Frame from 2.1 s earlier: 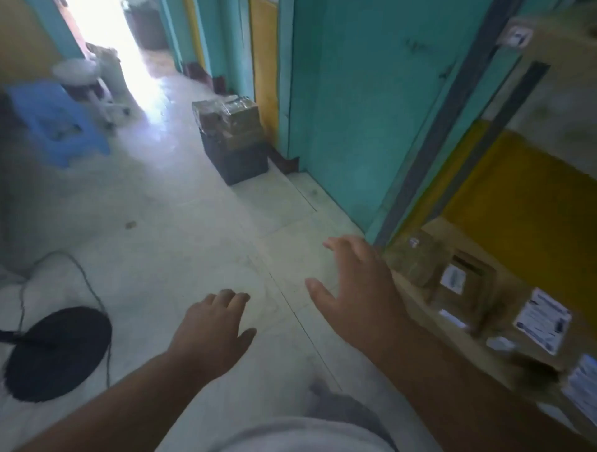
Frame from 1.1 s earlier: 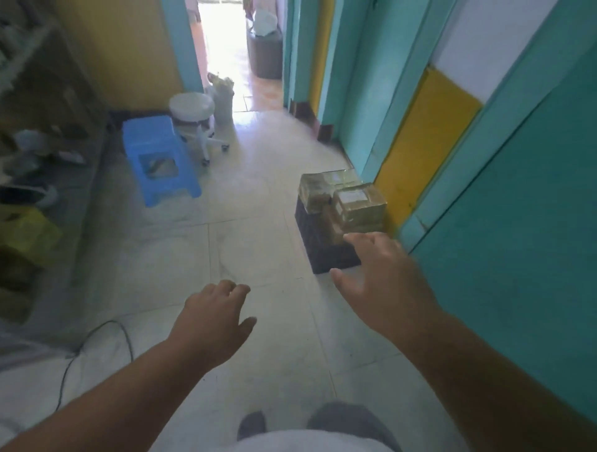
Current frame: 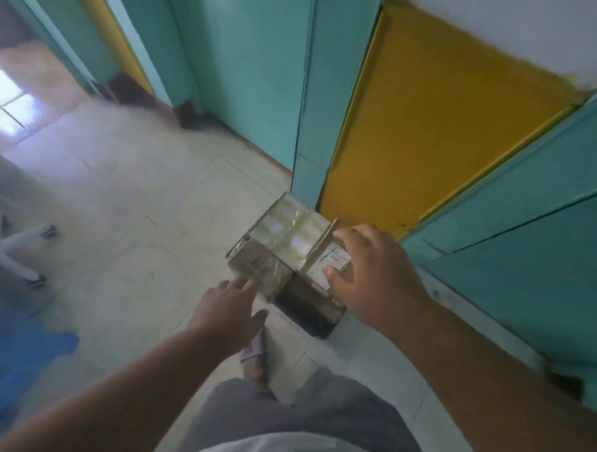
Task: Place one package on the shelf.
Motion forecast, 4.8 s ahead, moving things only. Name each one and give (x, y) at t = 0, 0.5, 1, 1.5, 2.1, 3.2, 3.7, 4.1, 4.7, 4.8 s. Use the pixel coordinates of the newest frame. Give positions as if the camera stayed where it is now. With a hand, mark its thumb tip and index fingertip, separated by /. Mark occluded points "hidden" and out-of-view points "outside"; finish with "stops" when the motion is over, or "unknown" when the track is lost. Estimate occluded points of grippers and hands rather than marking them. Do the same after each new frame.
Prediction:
brown box with large white 1-6 label: (259, 267) (259, 267) (255, 268) (231, 264) (270, 285) hidden hidden hidden hidden hidden
left hand: (269, 307)/(261, 278) (243, 283)/(233, 269) (238, 274)/(233, 268) (178, 232)/(194, 255) (217, 249)/(232, 268) unknown
right hand: (326, 264)/(337, 233) (275, 268)/(283, 256) (274, 266)/(281, 258) (244, 229)/(253, 214) (262, 290)/(344, 249) unknown

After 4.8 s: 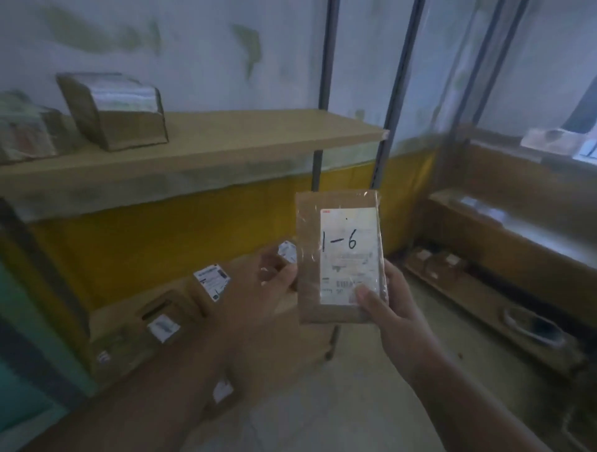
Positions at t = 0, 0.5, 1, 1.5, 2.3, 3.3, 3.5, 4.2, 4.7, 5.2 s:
brown box with large white 1-6 label: (340, 256) (270, 99) (200, 83) (188, 100) stops
left hand: (293, 263)/(290, 254) (256, 175)/(197, 144) (216, 144)/(163, 110) (216, 151)/(162, 121) unknown
right hand: (357, 286)/(369, 255) (304, 121)/(295, 114) (217, 60)/(212, 83) (217, 52)/(214, 32) unknown

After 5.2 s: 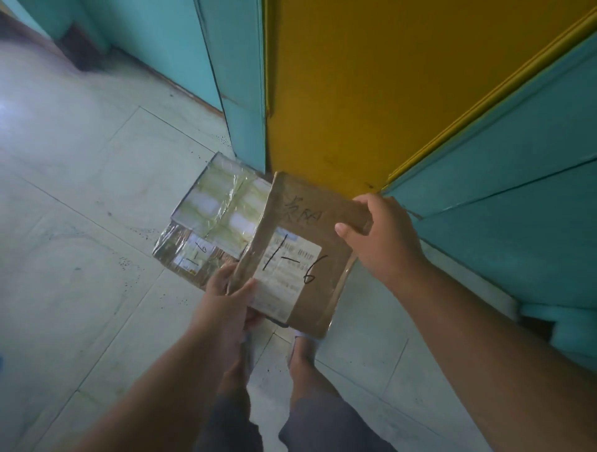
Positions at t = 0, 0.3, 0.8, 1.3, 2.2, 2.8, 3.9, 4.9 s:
bulky taped box with handwritten characters: (298, 253) (353, 235) hidden hidden hidden hidden hidden hidden
left hand: (256, 284)/(246, 267) (244, 331)/(249, 270) unknown
right hand: (335, 223)/(350, 204) (555, 191)/outside unknown

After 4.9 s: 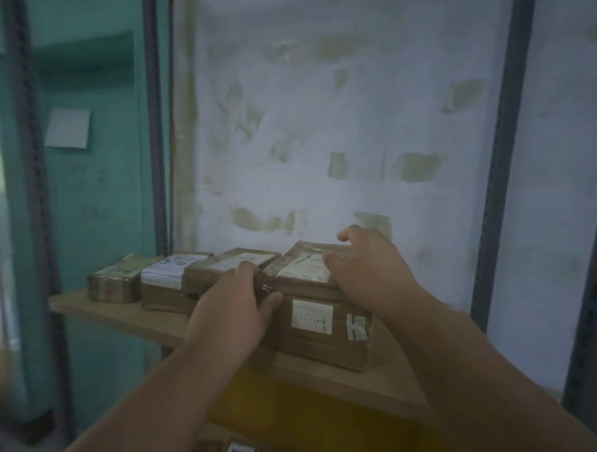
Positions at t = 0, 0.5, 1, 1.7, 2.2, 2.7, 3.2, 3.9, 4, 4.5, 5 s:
left hand: (284, 287)/(264, 276) outside outside outside outside outside outside outside outside outside outside
right hand: (327, 250)/(336, 234) outside outside outside outside outside outside outside outside outside outside

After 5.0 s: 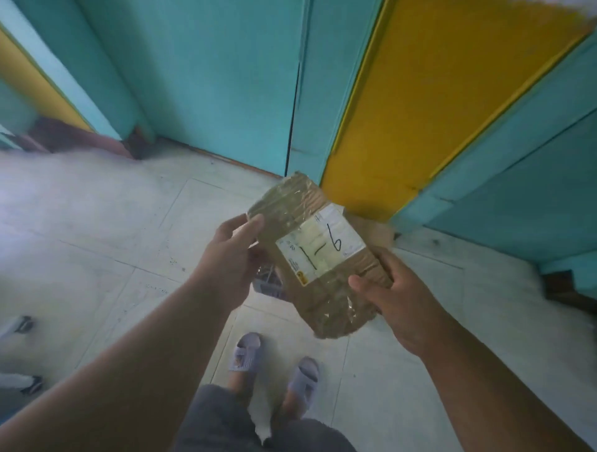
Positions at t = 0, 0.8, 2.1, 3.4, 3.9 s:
crumpled taped parcel with yellow-marked label: (319, 254) outside hidden hidden hidden

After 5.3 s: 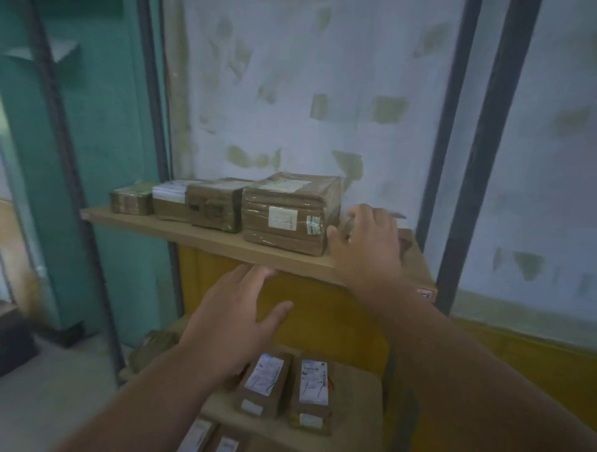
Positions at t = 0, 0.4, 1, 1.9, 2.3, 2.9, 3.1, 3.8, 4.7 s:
left hand: (292, 300)/(278, 265) outside outside outside outside outside outside outside outside
right hand: (333, 224)/(348, 210) outside outside outside outside outside outside outside outside

